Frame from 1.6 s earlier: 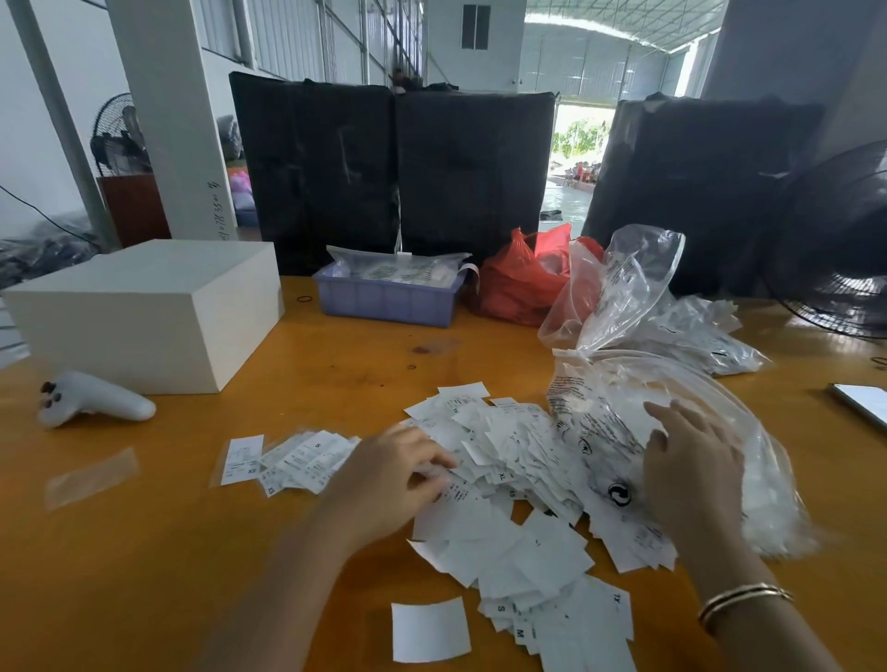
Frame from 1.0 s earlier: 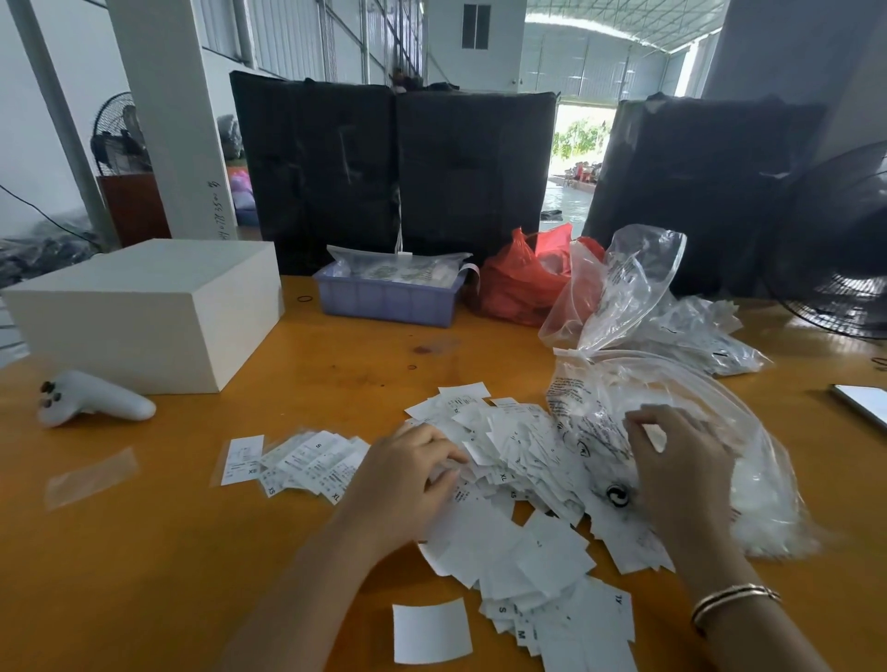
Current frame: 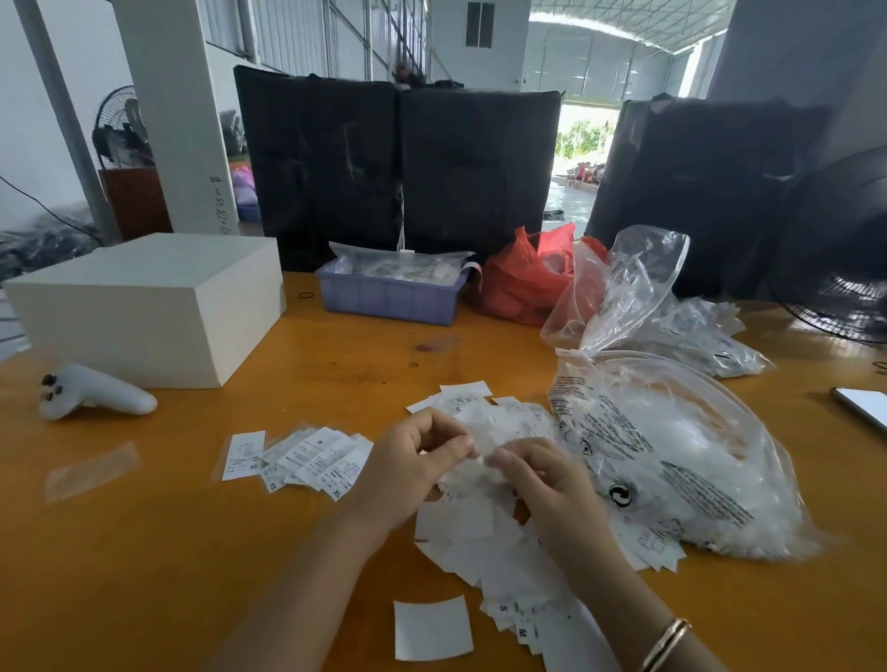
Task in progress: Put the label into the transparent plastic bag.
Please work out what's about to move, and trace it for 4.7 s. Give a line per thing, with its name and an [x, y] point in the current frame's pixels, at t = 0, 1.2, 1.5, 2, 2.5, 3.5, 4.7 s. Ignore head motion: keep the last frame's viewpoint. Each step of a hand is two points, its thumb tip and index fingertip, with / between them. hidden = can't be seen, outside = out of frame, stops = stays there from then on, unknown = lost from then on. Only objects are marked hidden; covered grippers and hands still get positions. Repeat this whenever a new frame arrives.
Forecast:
small transparent plastic bag: [478, 457] [435, 419] [432, 418] [430, 421] [478, 437] [491, 446] [495, 440]
white printed label: hidden hidden [500, 459] [508, 431] [530, 427] [533, 426] [521, 436]
left hand: [471, 437]/[474, 441] [419, 410]/[427, 410] [421, 393]/[426, 425] [417, 420]/[420, 417] [470, 438]/[468, 441] [496, 465]/[477, 463] [481, 449]/[483, 445]
right hand: [492, 453]/[481, 464] [498, 504]/[503, 485] [495, 465]/[489, 457] [513, 453]/[517, 418] [530, 435]/[525, 442] [511, 442]/[520, 436] [512, 449]/[509, 441]

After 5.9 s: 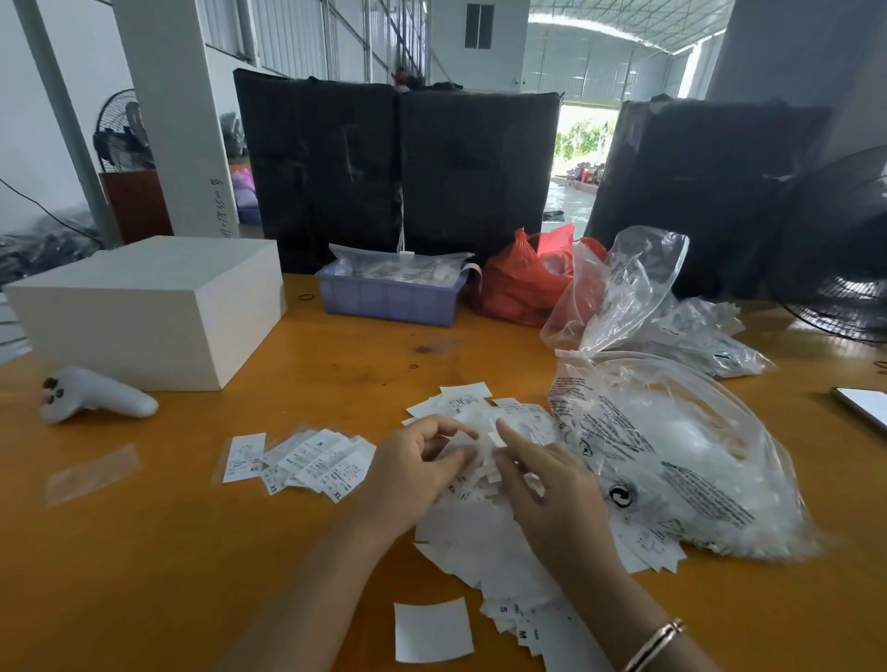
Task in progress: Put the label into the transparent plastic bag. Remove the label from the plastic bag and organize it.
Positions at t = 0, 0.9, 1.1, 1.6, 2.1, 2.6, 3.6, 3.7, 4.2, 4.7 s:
small transparent plastic bag: [475, 450] [380, 460] [355, 467] stops
white printed label: [478, 450] [380, 461] [354, 470] stops
small transparent plastic bag: hidden hidden hidden hidden [519, 426] [490, 450] [410, 406] [412, 406] [416, 409] [444, 428]
left hand: [477, 440]/[481, 435] [362, 436]/[364, 431] [375, 434]/[371, 415] [422, 443]/[438, 417] [456, 434]/[471, 440] [479, 446]/[480, 454] [409, 400]/[419, 405] [409, 401]/[419, 405] [414, 405]/[420, 411] [446, 417]/[455, 432]
right hand: [495, 461]/[493, 419] [602, 438]/[596, 415] [616, 444]/[603, 412] [635, 450]/[623, 406] [531, 430]/[535, 394] [511, 440]/[505, 419] [474, 502]/[459, 474] [467, 505]/[452, 463] [469, 485]/[469, 478] [506, 442]/[509, 458]

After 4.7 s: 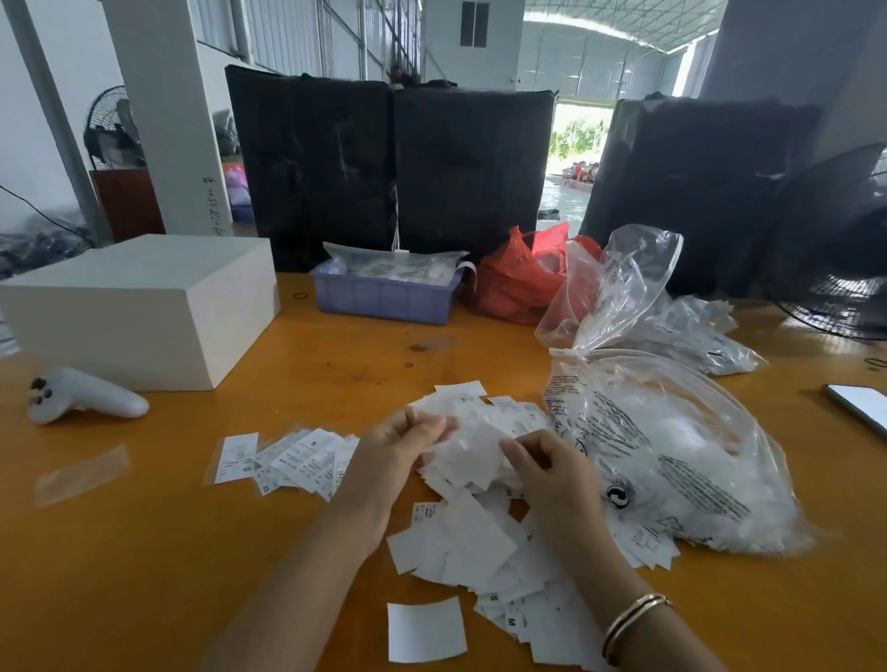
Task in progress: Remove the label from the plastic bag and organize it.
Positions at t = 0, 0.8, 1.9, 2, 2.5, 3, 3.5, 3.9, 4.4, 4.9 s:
small transparent plastic bag: [438, 427] [476, 444] [475, 443] [475, 442] [473, 443] [469, 433] stops
white printed label: [480, 453] [486, 441] [503, 429] [497, 434] [505, 427] [518, 422] [504, 438] [511, 429] [506, 439] [504, 437]
left hand: [440, 416]/[448, 431] [473, 440]/[473, 445] [477, 454]/[467, 451] [475, 450]/[468, 449] [476, 454]/[469, 451] [467, 441]/[465, 444] [470, 445]/[467, 440] [471, 448]/[466, 443] [464, 441]/[471, 439] [467, 441]/[465, 436]
right hand: [500, 440]/[503, 457] [500, 451]/[494, 429] [518, 435]/[525, 432] [513, 440]/[518, 439] [518, 437]/[522, 434] [527, 436]/[528, 430] [512, 445]/[514, 440] [518, 440]/[521, 433] [514, 448]/[511, 442] [509, 449]/[506, 440]

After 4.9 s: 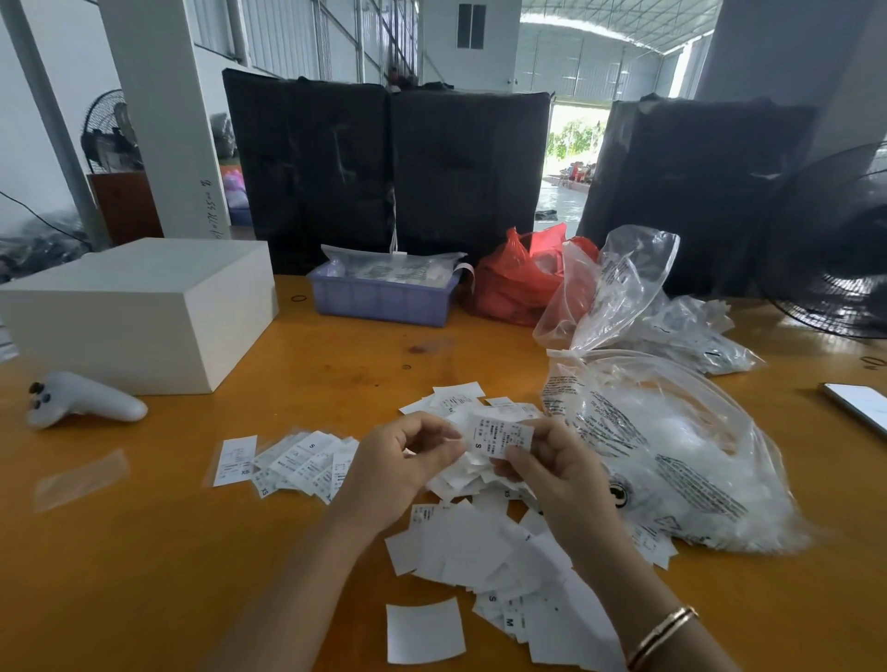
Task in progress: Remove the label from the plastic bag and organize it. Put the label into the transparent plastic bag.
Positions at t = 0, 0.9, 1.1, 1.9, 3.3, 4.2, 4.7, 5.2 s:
small transparent plastic bag: [466, 435] [461, 426] [462, 429] [466, 466] [333, 475] stops
white printed label: [502, 438] [511, 423] [500, 435] [481, 470] [331, 479] stops
small transparent plastic bag: hidden hidden hidden hidden hidden [519, 458] [483, 475] [469, 455]
left hand: [465, 442]/[463, 437] [458, 424]/[467, 425] [457, 427]/[465, 430] [472, 450]/[474, 452] [385, 423]/[373, 409] [461, 433]/[484, 448] [483, 467]/[485, 469] [462, 438]/[479, 440]
right hand: [507, 450]/[504, 441] [515, 435]/[514, 424] [505, 444]/[504, 437] [492, 477]/[484, 467] [643, 444]/[632, 402] [533, 437]/[532, 406] [504, 448]/[493, 418] [478, 465]/[467, 476]

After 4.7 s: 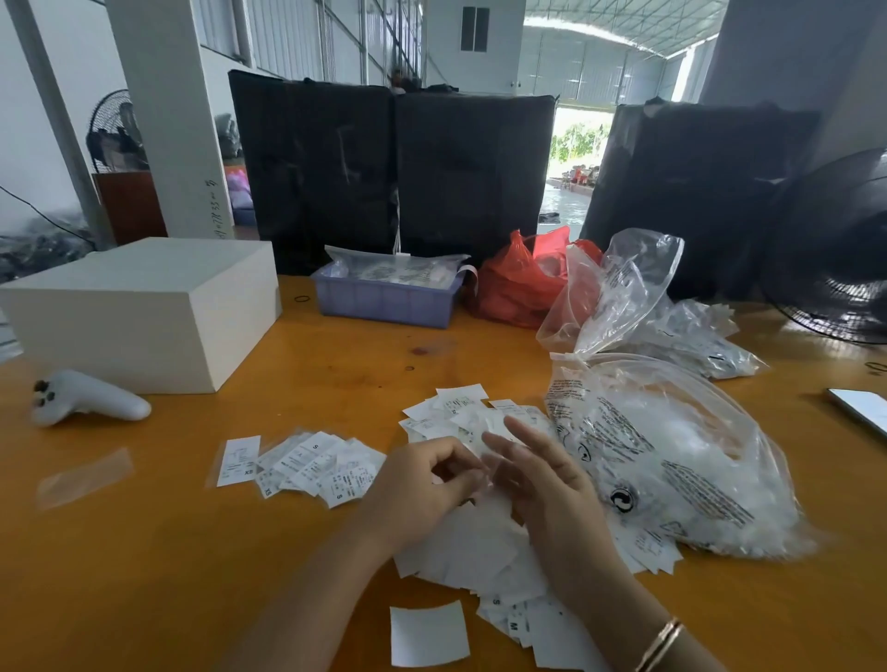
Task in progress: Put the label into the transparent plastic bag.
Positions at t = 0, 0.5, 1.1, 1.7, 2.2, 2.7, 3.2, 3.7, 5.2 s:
small transparent plastic bag: [488, 478] [475, 457] [406, 405] [394, 401] [419, 409] [415, 407] [431, 418] [454, 432] [354, 466]
white printed label: hidden hidden hidden [479, 450] [494, 438] [485, 440] [487, 435] [482, 451] [344, 472]
left hand: [487, 470]/[490, 472] [467, 440]/[484, 442] [407, 392]/[415, 400] [403, 394]/[407, 402] [426, 410]/[433, 411] [413, 401]/[423, 407] [445, 422]/[433, 400] [459, 428]/[457, 414] [383, 436]/[366, 392]
right hand: [509, 451]/[498, 421] [482, 468]/[472, 478] [458, 490]/[441, 470] [495, 451]/[485, 457] [513, 450]/[511, 421] [499, 453]/[502, 454] [499, 451]/[502, 449] [503, 451]/[501, 446] [628, 437]/[622, 404]

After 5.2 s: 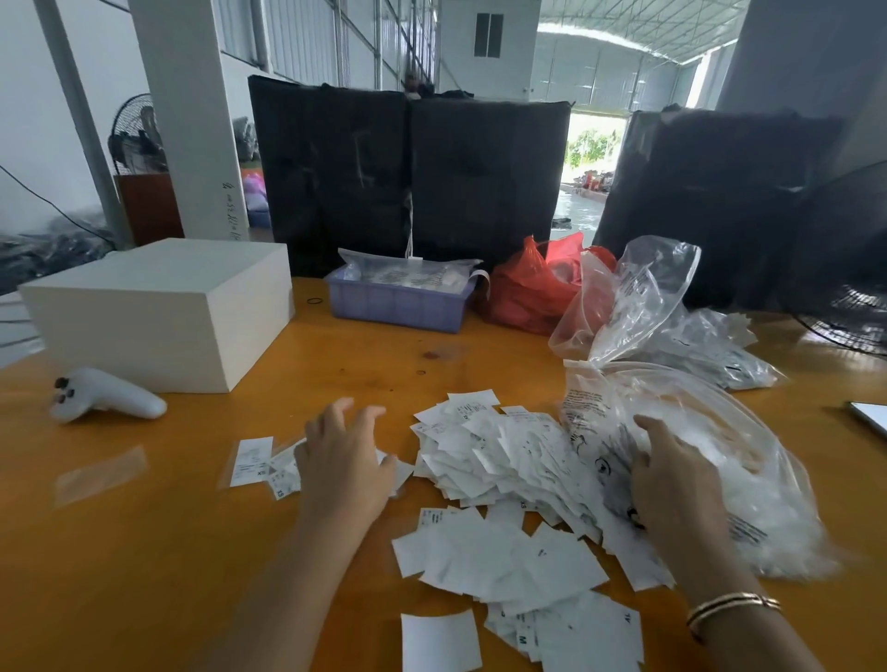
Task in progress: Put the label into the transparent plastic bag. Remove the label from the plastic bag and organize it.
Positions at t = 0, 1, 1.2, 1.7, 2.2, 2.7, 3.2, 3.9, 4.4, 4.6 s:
small transparent plastic bag: hidden [522, 452] [502, 480] [493, 476] [442, 406] [422, 412] [479, 443] [483, 437] [488, 447] [492, 446]
white printed label: hidden hidden hidden hidden hidden hidden [534, 436] [496, 438] [491, 446] [495, 446]
left hand: [395, 440]/[379, 396] [512, 461]/[520, 443] [505, 444]/[514, 459] [498, 454]/[493, 438] [431, 419]/[435, 417] [414, 411]/[414, 409] [460, 435]/[472, 430] [470, 431]/[463, 413] [501, 464]/[494, 424] [488, 447]/[483, 425]
right hand: [644, 448]/[637, 413] [549, 443]/[545, 419] [516, 463]/[514, 436] [504, 474]/[501, 467] [514, 448]/[504, 452] [489, 471]/[493, 474] [546, 448]/[551, 435] [489, 456]/[475, 462] [507, 463]/[500, 479] [519, 452]/[500, 463]

